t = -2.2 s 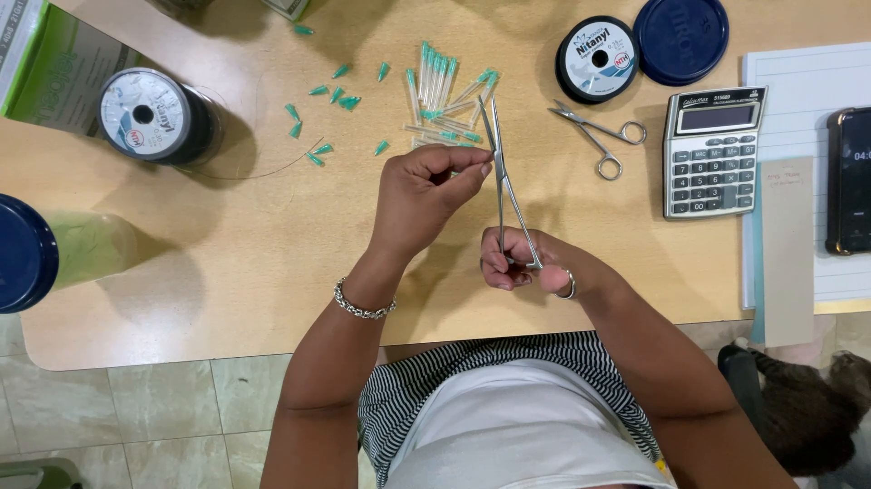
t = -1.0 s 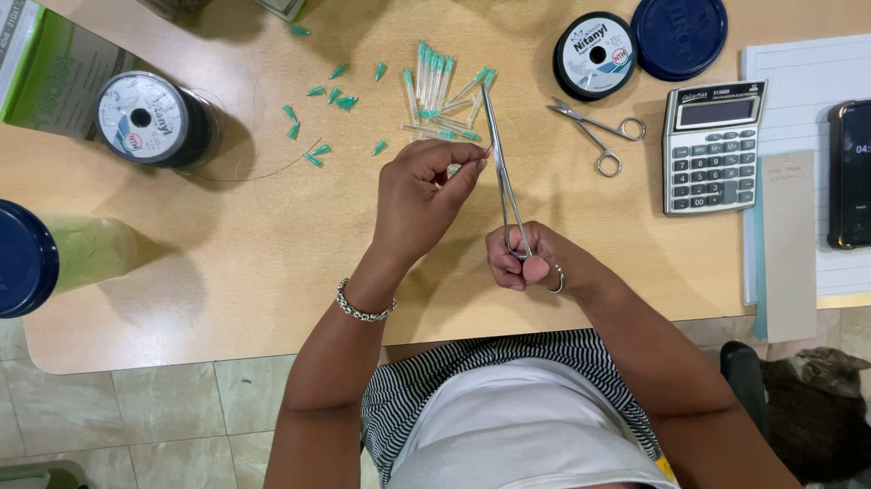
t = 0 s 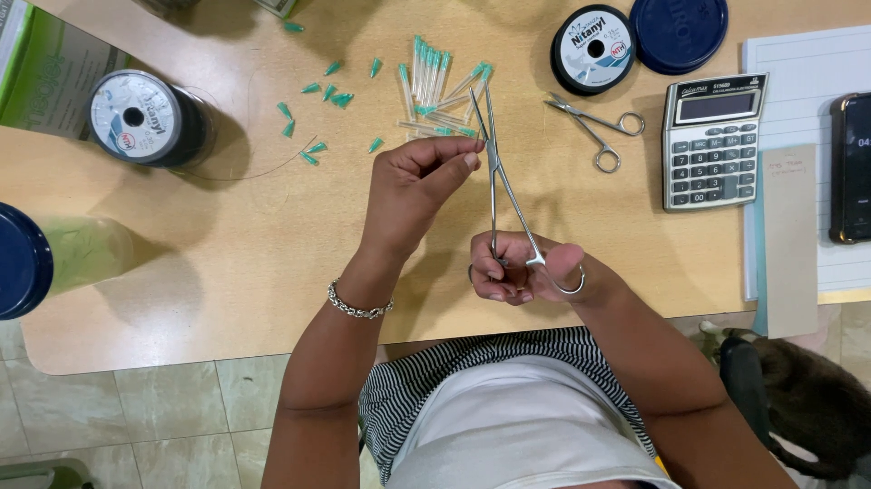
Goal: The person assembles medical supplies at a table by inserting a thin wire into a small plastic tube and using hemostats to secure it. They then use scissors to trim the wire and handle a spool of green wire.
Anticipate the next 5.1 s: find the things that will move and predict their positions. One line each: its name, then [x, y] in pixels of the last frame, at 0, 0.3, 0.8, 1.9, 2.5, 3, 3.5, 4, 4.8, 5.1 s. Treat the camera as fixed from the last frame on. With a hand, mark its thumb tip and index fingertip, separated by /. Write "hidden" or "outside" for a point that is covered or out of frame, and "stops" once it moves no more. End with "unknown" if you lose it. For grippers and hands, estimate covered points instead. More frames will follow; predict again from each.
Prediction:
steel hemostat forceps: [499, 183] [499, 182] [496, 181] [497, 176] [497, 182] [491, 181] [486, 176] [518, 179] [534, 223] [537, 225]
thin needle with green thread: [480, 140] [484, 148] [482, 146] [480, 142] [472, 138] [474, 146] [472, 145] [471, 141] [482, 158] [484, 160]
left hand: [474, 155]/[476, 140] [477, 163]/[479, 146] [474, 167]/[476, 145] [477, 159]/[476, 138] [473, 149]/[469, 139] [478, 159]/[474, 148] [473, 158]/[469, 148] [470, 147]/[468, 135] [482, 170]/[480, 153] [485, 174]/[481, 156]
right hand: [591, 242]/[495, 275] [596, 240]/[495, 274] [590, 238]/[505, 274] [557, 242]/[523, 275] [576, 247]/[496, 277] [572, 240]/[496, 276] [544, 240]/[508, 274] [567, 262]/[521, 272] [547, 308]/[575, 294] [549, 311]/[577, 297]

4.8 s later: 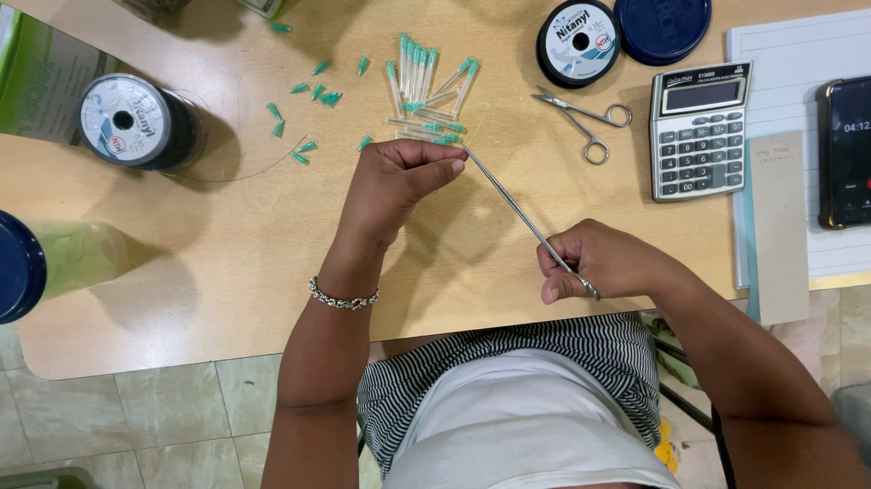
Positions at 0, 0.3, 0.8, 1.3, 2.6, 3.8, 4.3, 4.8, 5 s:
thin needle with green thread: [465, 152] [468, 154] [469, 160] [471, 166] [480, 175] [469, 159] [478, 161] [463, 152] [479, 147]
left hand: [466, 164]/[463, 148] [469, 168]/[465, 150] [468, 172]/[465, 154] [472, 178]/[469, 161] [479, 186]/[476, 170] [473, 171]/[468, 165] [476, 172]/[476, 166] [450, 144]/[449, 121] [474, 162]/[473, 137]
right hand: [536, 301]/[564, 286] [538, 304]/[566, 289] [533, 298]/[567, 285] [539, 306]/[576, 288] [532, 303]/[573, 283] [467, 150]/[474, 150] [477, 144]/[483, 152] [474, 151]/[482, 155] [489, 142]/[488, 147]

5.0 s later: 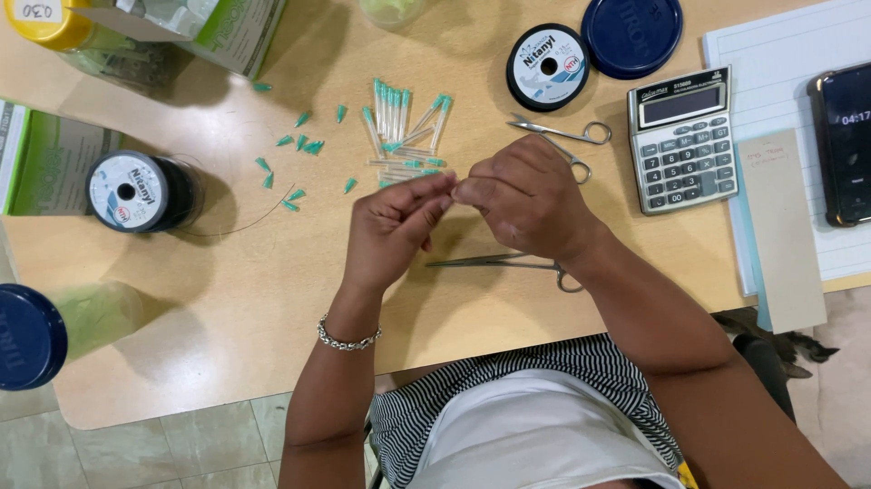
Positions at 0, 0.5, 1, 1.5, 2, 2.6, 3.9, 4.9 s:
thin needle with green thread: [450, 190] [471, 195] [453, 188] [447, 188] [436, 180] [454, 175] [454, 200] [443, 197]
left hand: [449, 204]/[447, 179] [458, 226]/[462, 199] [450, 214]/[446, 184] [444, 217]/[438, 186] [439, 204]/[434, 172] [442, 187]/[460, 176] [468, 221]/[448, 187] [450, 200]/[449, 204]
right hand: [456, 188]/[457, 192] [467, 184]/[465, 185] [459, 183]/[465, 189] [454, 186]/[461, 192] [457, 181]/[464, 190] [467, 179]/[470, 191] [457, 201]/[467, 199] [455, 207]/[435, 182]

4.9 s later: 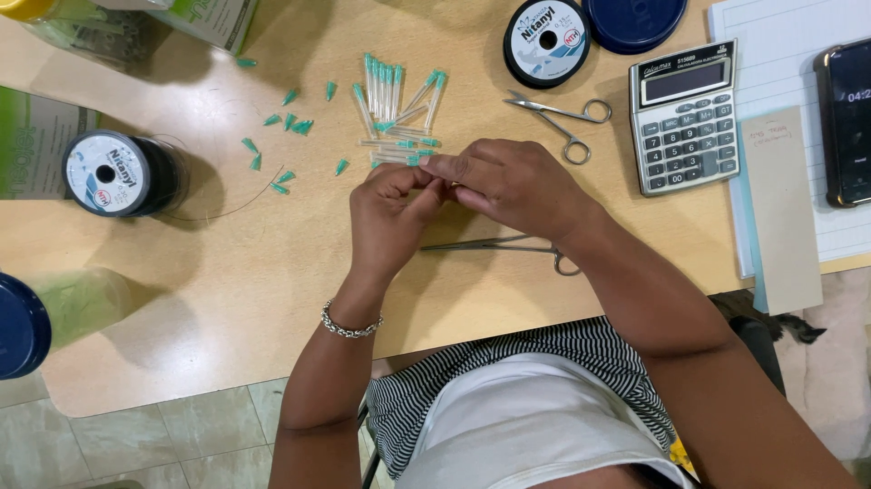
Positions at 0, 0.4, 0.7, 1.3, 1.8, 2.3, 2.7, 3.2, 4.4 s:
thin needle with green thread: [438, 177] [437, 183] [443, 182] [438, 186] [437, 186] [437, 187] [436, 184] [439, 187] [447, 199]
left hand: [445, 181]/[444, 184] [443, 186]/[439, 182] [433, 204]/[424, 189] [423, 193]/[426, 182] [431, 191]/[420, 201] [435, 190]/[424, 200] [433, 190]/[430, 186] [434, 191]/[436, 191] [439, 202]/[437, 200]
right hand: [450, 187]/[429, 161] [441, 181]/[439, 179] [453, 176]/[451, 179] [453, 169]/[452, 181] [453, 169]/[454, 184] [450, 169]/[452, 183] [448, 173]/[449, 181] [442, 190]/[433, 178] [447, 202]/[441, 189]

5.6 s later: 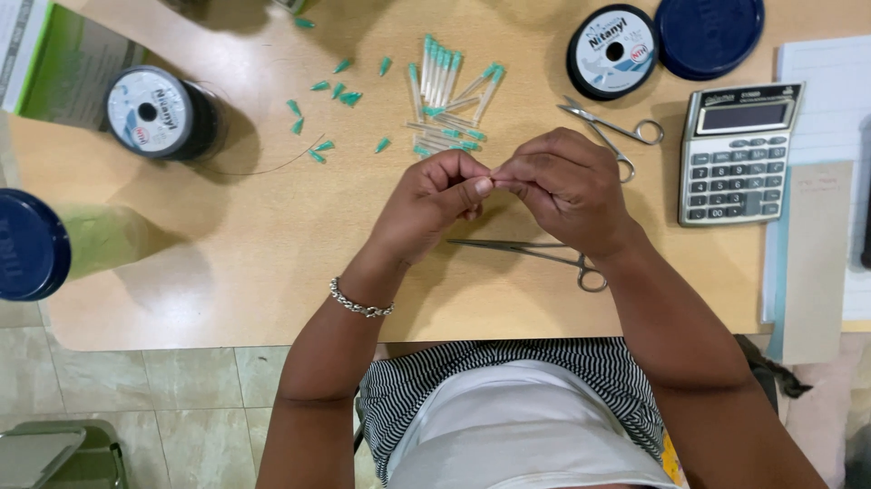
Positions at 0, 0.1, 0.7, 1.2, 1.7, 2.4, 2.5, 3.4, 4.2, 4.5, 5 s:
black spool of green line: [612, 52] [612, 52] [612, 52] [612, 52] [612, 52] [612, 52] [612, 52] [605, 54] [549, 252] [530, 264] [531, 230]
thin needle with green thread: [491, 181] [491, 177] [480, 146] hidden hidden hidden hidden hidden hidden hidden hidden
clear plastic needle cap: hidden hidden hidden hidden hidden [457, 195] [436, 190] [449, 213] [432, 207] stops
left hand: [490, 182]/[491, 181] [489, 180]/[491, 180] [469, 153]/[481, 128] outside [494, 111]/[482, 92] [457, 205]/[459, 202] [426, 204]/[427, 201] [452, 227]/[446, 207] [508, 266]/[516, 228] [538, 254]/[539, 226] [490, 206]/[501, 201]
right hand: [496, 172]/[498, 173] [494, 170]/[496, 173] [500, 158]/[495, 155] [535, 141]/[534, 143] [578, 111]/[573, 102] [527, 159]/[545, 176] [533, 151]/[547, 167] [572, 116]/[630, 7] [528, 287]/[602, 248] [528, 282]/[538, 282] [544, 252]/[567, 206]

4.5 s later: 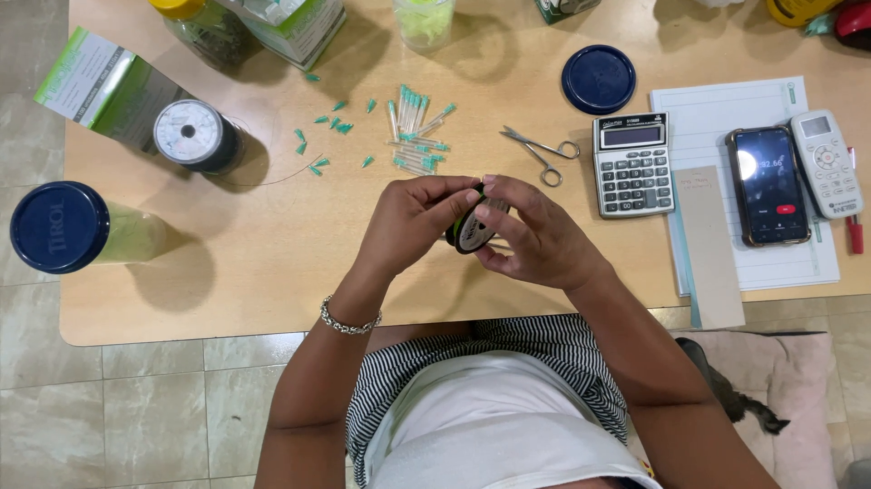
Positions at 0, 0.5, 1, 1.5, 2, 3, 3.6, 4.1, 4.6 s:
black spool of green line: [476, 220] [481, 209] [535, 170] [519, 197] [538, 195] [559, 208] [561, 209] [561, 199] [518, 175]
left hand: [475, 195]/[477, 182] [442, 171]/[450, 170] [372, 163]/[378, 168] [306, 152]/[308, 154] [196, 152]/[198, 152] [183, 146]/[200, 152] unknown
right hand: [477, 238]/[474, 209] [489, 218]/[503, 182] [546, 177]/[565, 159] [528, 204]/[542, 179] [537, 199]/[544, 171] [552, 216]/[554, 193] [547, 209]/[547, 182] [549, 178]/[549, 178] [515, 162]/[520, 162]

